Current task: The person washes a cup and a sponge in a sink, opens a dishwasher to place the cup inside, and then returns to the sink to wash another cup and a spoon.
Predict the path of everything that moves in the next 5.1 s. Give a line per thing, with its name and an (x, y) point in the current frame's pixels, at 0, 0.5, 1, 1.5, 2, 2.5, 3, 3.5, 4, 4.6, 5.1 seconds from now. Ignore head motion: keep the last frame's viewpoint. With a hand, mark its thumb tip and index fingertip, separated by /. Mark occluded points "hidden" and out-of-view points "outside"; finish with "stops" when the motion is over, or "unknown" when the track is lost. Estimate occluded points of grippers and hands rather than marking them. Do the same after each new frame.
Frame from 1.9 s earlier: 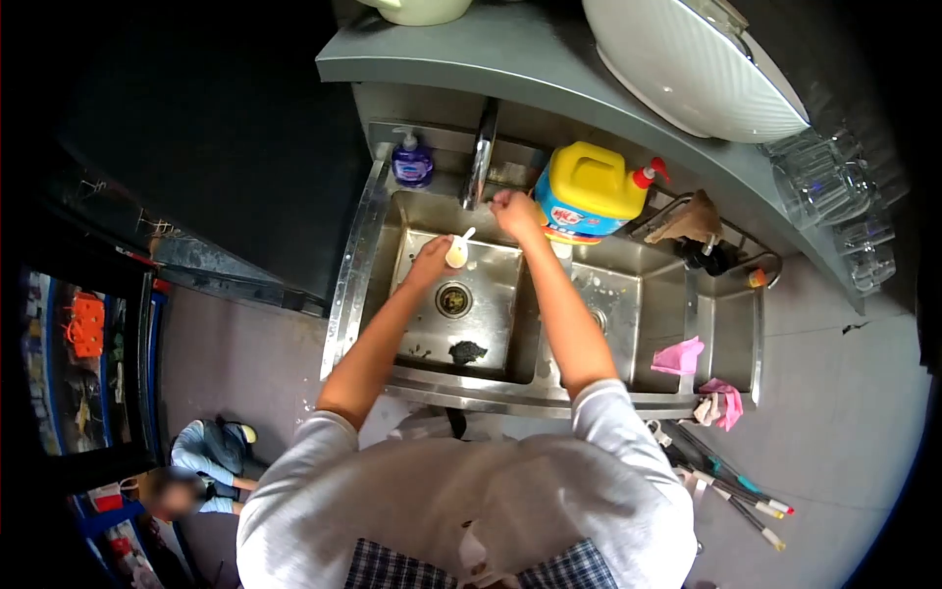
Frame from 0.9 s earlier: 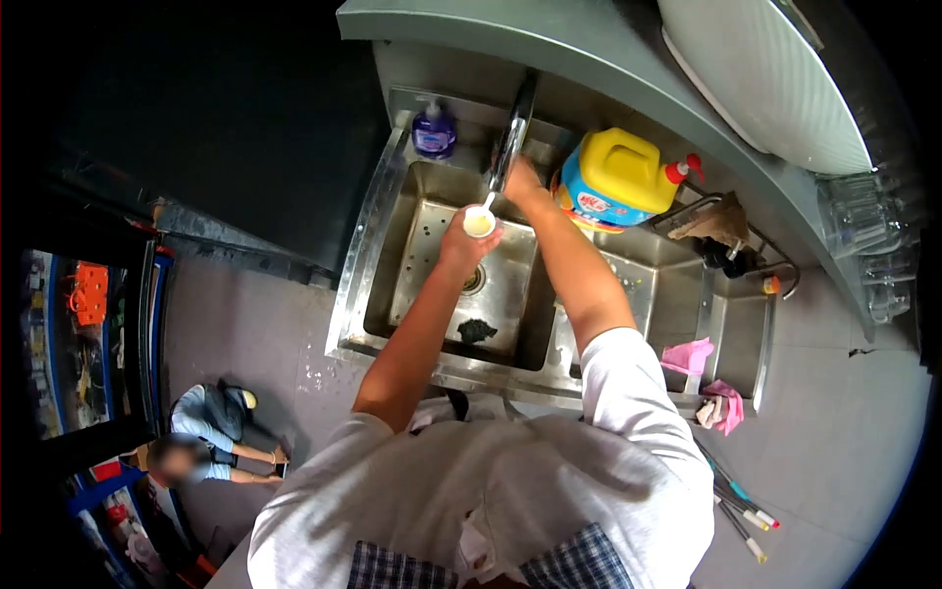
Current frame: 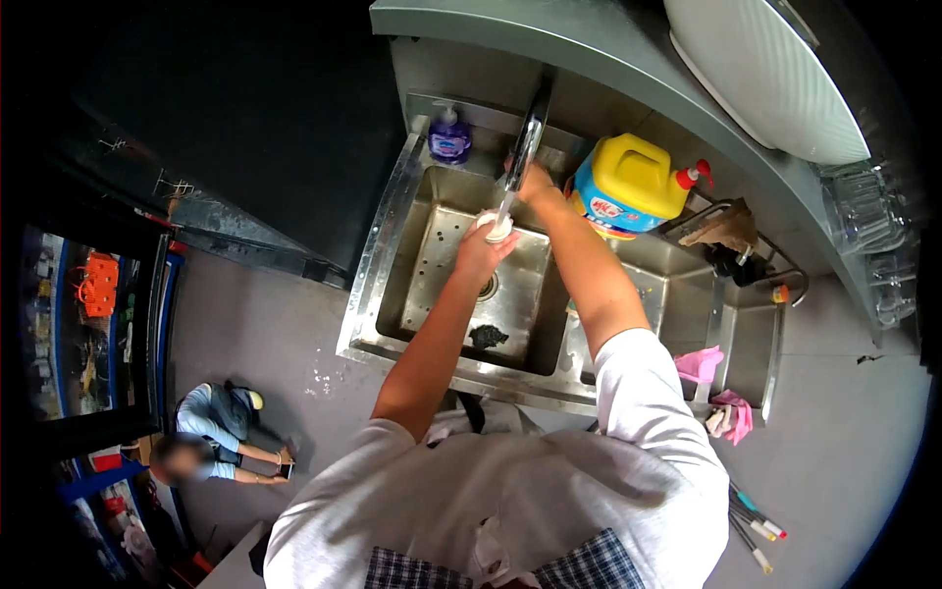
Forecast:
small white cup with handle: (495, 227) (488, 225) (490, 220) (492, 219) (491, 217) (487, 225) (501, 244) (499, 242) (477, 252) (432, 264) (455, 254)
green and yellow sponge: hidden hidden hidden hidden hidden (595, 294) (588, 278) (556, 294) (563, 250) (511, 179) (526, 182)
left hand: (490, 222)/(496, 214) (496, 233)/(492, 210) (501, 222)/(497, 208) (501, 218)/(498, 207) (499, 218)/(495, 204) (492, 227)/(497, 219) (489, 227)/(504, 223) (490, 224)/(500, 220) (465, 239)/(476, 235) (439, 265)/(437, 251) (442, 240)/(458, 235)
right hand: (508, 171)/(511, 172) (507, 171)/(511, 166) (505, 174)/(510, 170) (504, 161)/(512, 173) (509, 175)/(508, 176) (600, 303)/(613, 291) (573, 297)/(610, 275) (549, 311)/(576, 284) (546, 264)/(571, 238) (503, 180)/(513, 171) (518, 183)/(526, 170)

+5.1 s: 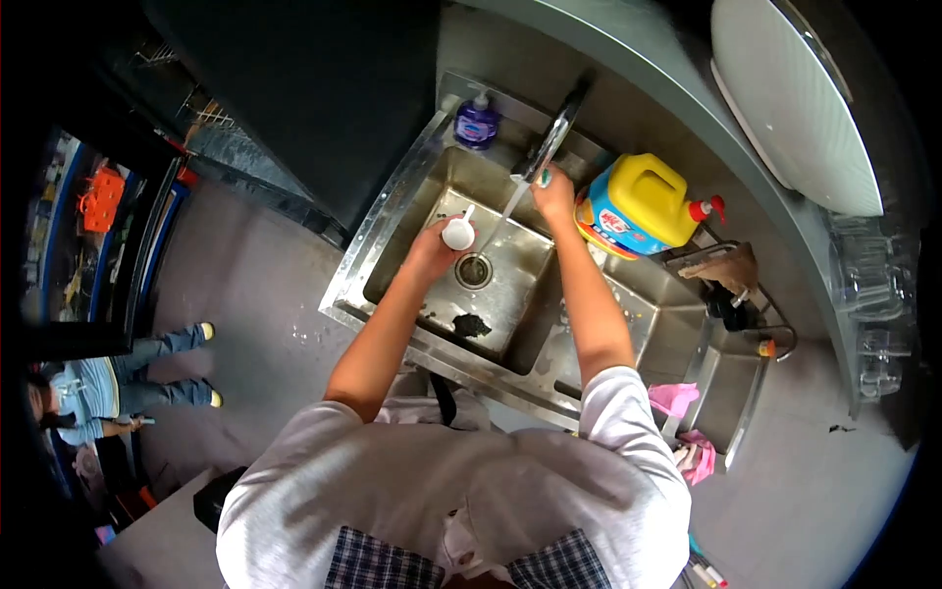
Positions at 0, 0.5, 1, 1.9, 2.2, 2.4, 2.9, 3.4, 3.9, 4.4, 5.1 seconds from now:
small white cup with handle: (458, 234) (469, 250) (480, 281) (506, 279) (529, 282) (547, 284) (528, 280) (534, 283) (547, 299) (538, 293) (520, 283)
green and yellow sponge: (542, 180) (546, 276) (499, 294) (520, 291) (550, 282) (569, 280) (554, 287) (545, 280) (551, 293) (552, 303) (569, 276)
left hand: (448, 218)/(464, 216) (459, 235)/(475, 230) (470, 262)/(494, 264) (507, 268)/(515, 265) (534, 280)/(539, 282) (541, 288)/(543, 275) (521, 262)/(533, 269) (530, 285)/(537, 268) (535, 309)/(555, 286) (540, 269)/(561, 272) (525, 263)/(535, 262)
right hand: (534, 179)/(544, 169) (539, 264)/(543, 255) (501, 303)/(510, 282) (541, 294)/(529, 274) (542, 298)/(557, 270) (561, 283)/(556, 273) (553, 301)/(569, 277) (545, 283)/(541, 272) (554, 281)/(543, 272) (551, 326)/(549, 302) (592, 286)/(593, 269)

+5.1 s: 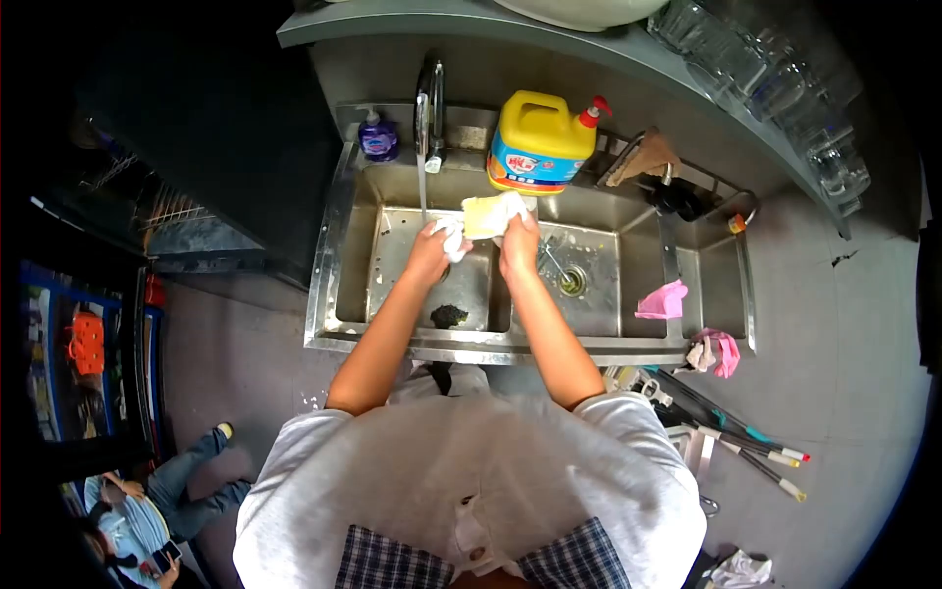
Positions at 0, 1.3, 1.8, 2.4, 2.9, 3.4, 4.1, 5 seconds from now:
small white cup with handle: (452, 240) (454, 225) (454, 220) (473, 207) (450, 208) (447, 201) (441, 208) (422, 190)
green and yellow sponge: (490, 215) (464, 220) (464, 207) (480, 191) (470, 186) (456, 187) (452, 202) (466, 212)
left hand: (448, 220)/(458, 218) (446, 205)/(448, 208) (450, 208)/(459, 220) (478, 208)/(477, 219) (442, 187)/(465, 182) (439, 189)/(457, 181) (436, 186)/(457, 179) (414, 169)/(425, 171)
right hand: (513, 213)/(508, 201) (465, 223)/(463, 214) (468, 205)/(470, 193) (491, 184)/(480, 180) (471, 196)/(473, 172) (456, 201)/(457, 182) (459, 222)/(455, 199) (472, 217)/(471, 202)

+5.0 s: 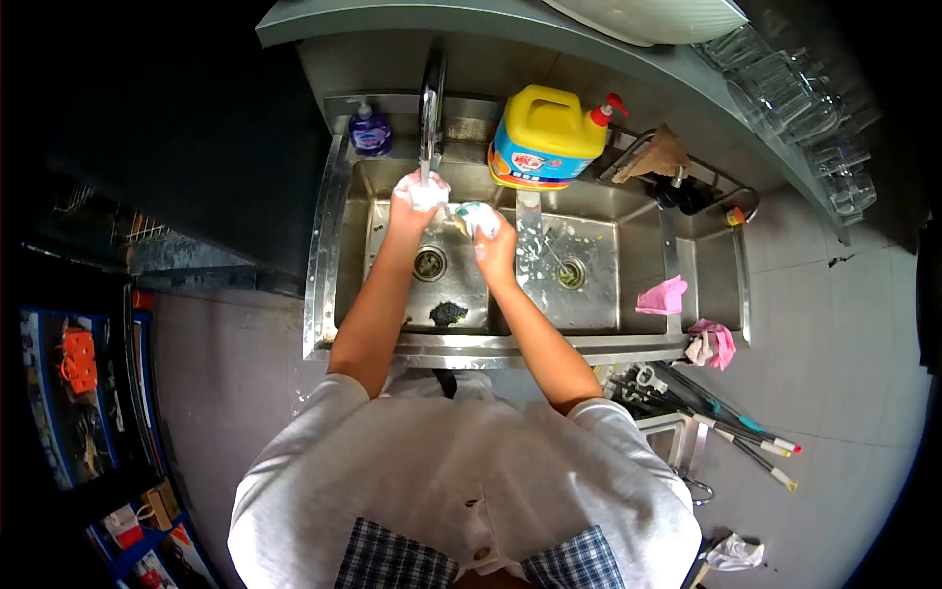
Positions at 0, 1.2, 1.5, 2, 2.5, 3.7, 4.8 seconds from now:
small white cup with handle: (424, 193) (429, 209) (428, 205) (407, 210) (418, 202) (428, 198) (424, 208)
green and yellow sponge: (474, 219) (541, 246) stops
left hand: (414, 171)/(427, 172) (434, 210)/(435, 193) (433, 208)/(437, 194) (409, 206)/(414, 198) (414, 199)/(418, 191) (425, 203)/(423, 196) (417, 211)/(419, 203)
right hand: (481, 225)/(479, 209) (530, 249)/(543, 233) (515, 238)/(526, 225) (418, 214)/(417, 204) (429, 195)/(428, 189) (438, 199)/(438, 200) (438, 194)/(441, 199)

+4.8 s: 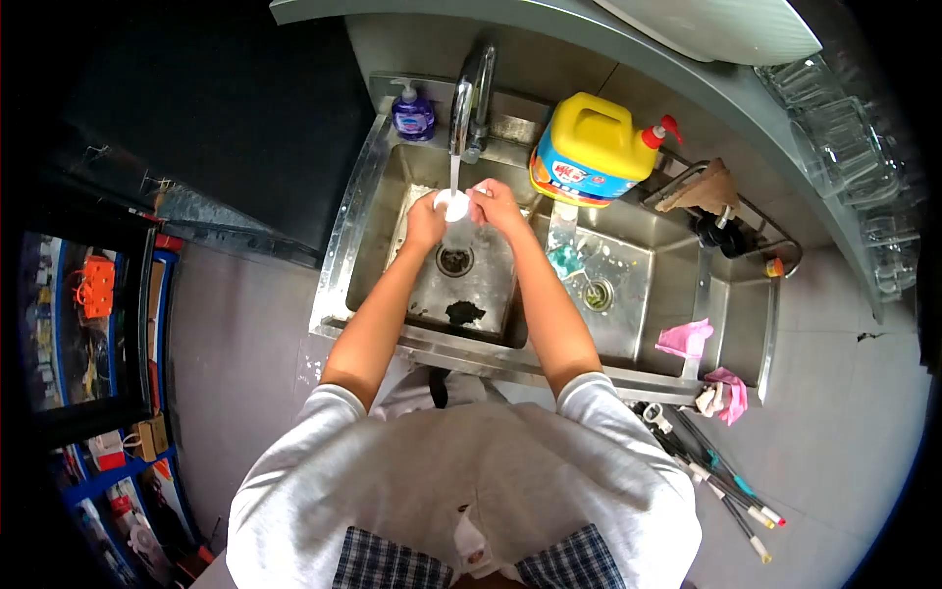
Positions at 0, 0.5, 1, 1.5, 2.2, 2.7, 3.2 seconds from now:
small white cup with handle: (452, 205) (461, 210) (454, 206) (480, 201) (491, 228) (457, 275) (258, 249)
black dishwasher door: (243, 247) (243, 247) (243, 247) (243, 247) (236, 264) (223, 279) (205, 319)
left hand: (444, 206)/(448, 198) (447, 210)/(456, 192) (422, 227)/(419, 205) (355, 270)/(351, 249) (302, 273)/(293, 262) (271, 349)/(261, 329) (219, 423)/(208, 410)
right hand: (468, 192)/(471, 198) (474, 203)/(483, 220) (472, 208)/(477, 223) (496, 207)/(494, 217) (507, 239)/(511, 252) (457, 268)/(470, 269) (270, 253)/(269, 264)

